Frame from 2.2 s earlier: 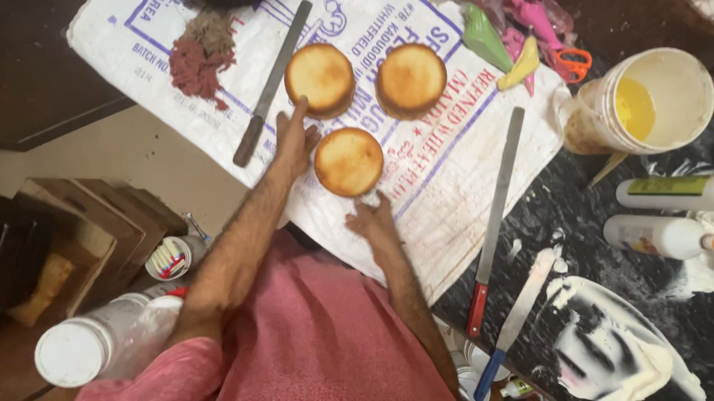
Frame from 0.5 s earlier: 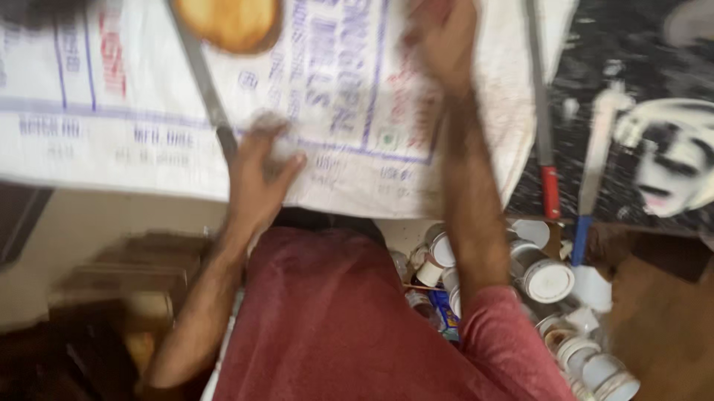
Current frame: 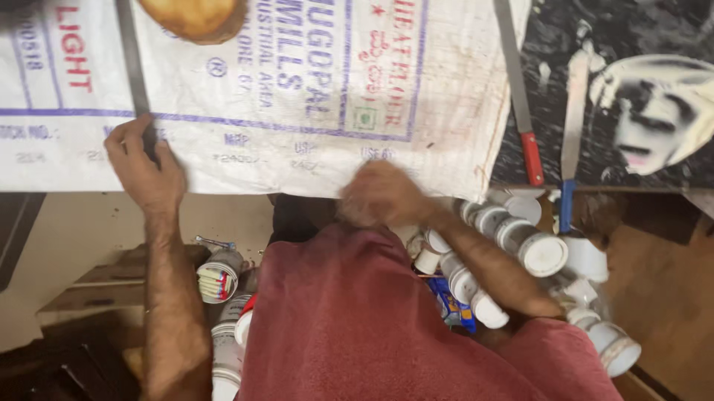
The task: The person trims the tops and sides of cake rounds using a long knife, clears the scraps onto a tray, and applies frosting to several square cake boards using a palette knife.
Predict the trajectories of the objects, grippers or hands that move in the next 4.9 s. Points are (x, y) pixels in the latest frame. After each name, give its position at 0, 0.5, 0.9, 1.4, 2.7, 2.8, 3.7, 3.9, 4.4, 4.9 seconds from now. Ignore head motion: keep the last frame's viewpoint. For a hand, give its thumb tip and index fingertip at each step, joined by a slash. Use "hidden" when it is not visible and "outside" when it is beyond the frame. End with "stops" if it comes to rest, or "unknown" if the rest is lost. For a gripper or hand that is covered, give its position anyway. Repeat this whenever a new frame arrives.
red and brown rag: (366, 200) (405, 204) (437, 207) (303, 159) (161, 144) (84, 115) hidden hidden hidden hidden
left hand: (165, 146)/(153, 122) (187, 159)/(171, 128) (212, 155)/(178, 129) (246, 172)/(257, 148) outside/(71, 121) outside (246, 323)/(244, 302) (311, 298)/(307, 285) (357, 224)/(356, 218) (330, 191)/(325, 187)

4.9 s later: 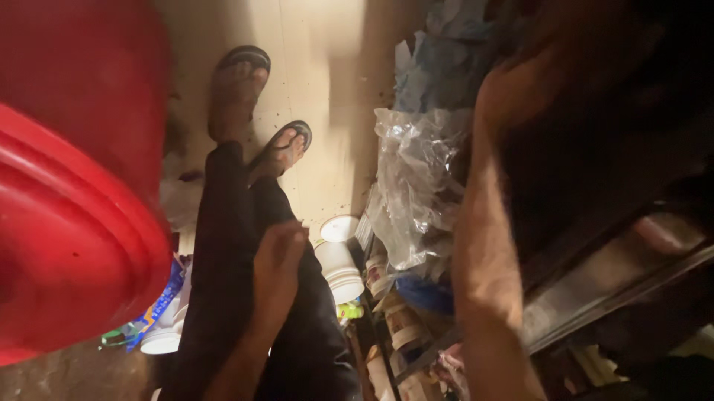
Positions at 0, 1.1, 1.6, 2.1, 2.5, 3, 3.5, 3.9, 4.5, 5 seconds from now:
square gold cake board: hidden (307, 153) (301, 146) (309, 212) outside outside outside stops
square gold cake board: hidden (322, 139) (301, 131) (299, 197) (453, 133) (422, 58) (424, 14) (483, 37) stops
square gold cake board: hidden hidden (532, 72) (461, 333) (455, 193) (479, 188) (497, 189) (548, 219) stops
long red-handled knife: (708, 382) (708, 382) (708, 382) (708, 382) (708, 382) (708, 382) (708, 382) (609, 250) outside outside
left hand: (300, 240)/(301, 229) (295, 175)/(292, 157) (270, 157)/(270, 152) (249, 158)/(277, 155) outside outside (343, 70)/(388, 4) (360, 82)/(398, 12) (394, 200)/(450, 132) (330, 228)/(439, 162)
right hand: (522, 48)/(564, 34) (460, 154)/(451, 144) (514, 153)/(540, 132) outside/(516, 398) (461, 280)/(505, 289) (284, 118)/(397, 105) (380, 198)/(469, 209) (492, 386)/(558, 380) outside outside

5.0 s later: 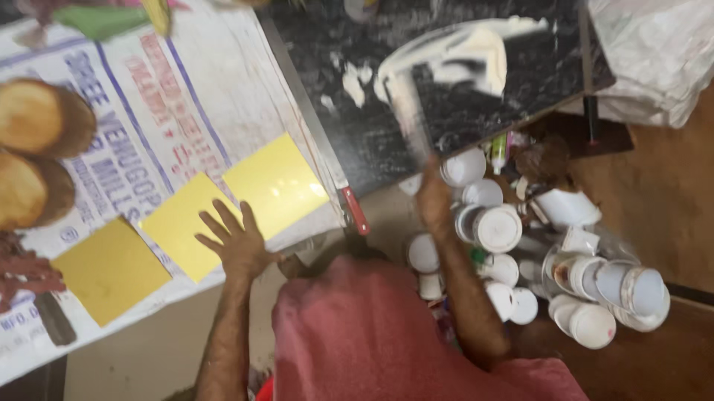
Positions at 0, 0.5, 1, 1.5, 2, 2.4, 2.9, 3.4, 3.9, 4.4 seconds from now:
blue-handled palette knife: (415, 131) (406, 97) (409, 127) (413, 133) (455, 127) (338, 182) (312, 240) (245, 236) (155, 278) (169, 301)
left hand: (279, 258)/(233, 204) (265, 253)/(218, 202) (263, 260)/(212, 204) (280, 254)/(214, 209) (297, 244)/(228, 199) (305, 240)/(248, 196) (275, 271)/(208, 240) (247, 283)/(179, 264) (184, 308)/(94, 321) (182, 315)/(96, 329)
right hand: (427, 173)/(435, 154) (419, 129)/(427, 110) (425, 175)/(421, 154) (426, 167)/(420, 162) (483, 177)/(476, 155) (368, 216)/(359, 193) (334, 252)/(323, 236) (277, 256)/(259, 240) (207, 294)/(188, 276) (219, 312)/(206, 294)

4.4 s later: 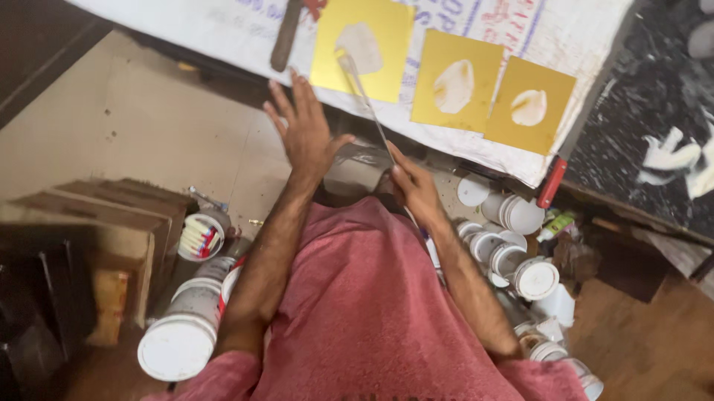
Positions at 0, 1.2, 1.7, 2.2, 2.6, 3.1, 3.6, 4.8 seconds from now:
round sponge cake: outside outside outside outside outside (344, 61) (336, 60) (324, 65)
blue-handled palette knife: (374, 120) (512, 160) (605, 165) (581, 141) stops
long dark-handled knife: (287, 31) (287, 31) (287, 31) (287, 31) (287, 31) outside outside outside
left hand: (359, 140)/(304, 80) (472, 201)/(495, 143) (397, 160)/(381, 126) (274, 10)/outside outside (243, 50)/(235, 12) (313, 73)/(280, 23) (275, 50)/outside
right hand: (396, 169)/(392, 145) (512, 193)/(520, 173) (606, 174)/(593, 169) (412, 68)/(435, 27) outside (317, 83)/(368, 26) (322, 93)/(389, 61) (292, 115)/(310, 44)

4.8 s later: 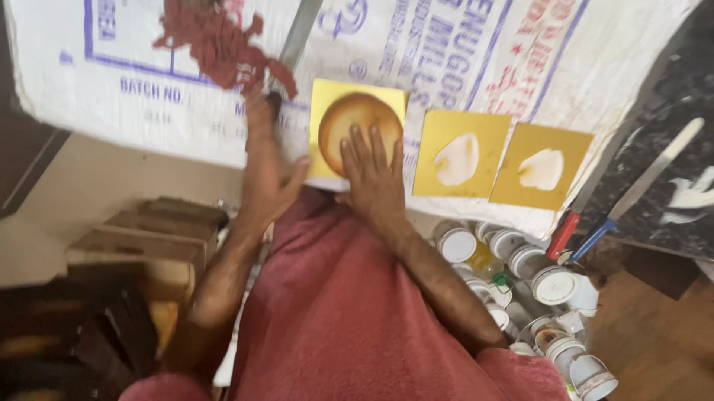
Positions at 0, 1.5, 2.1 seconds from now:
round sponge cake: (360, 134) (337, 119) (337, 119)
left hand: (318, 158)/(277, 101) (451, 173)/(430, 133) (444, 196)/(436, 160)
right hand: (333, 199)/(350, 140) (447, 185)/(520, 164) (443, 154)/(472, 120)

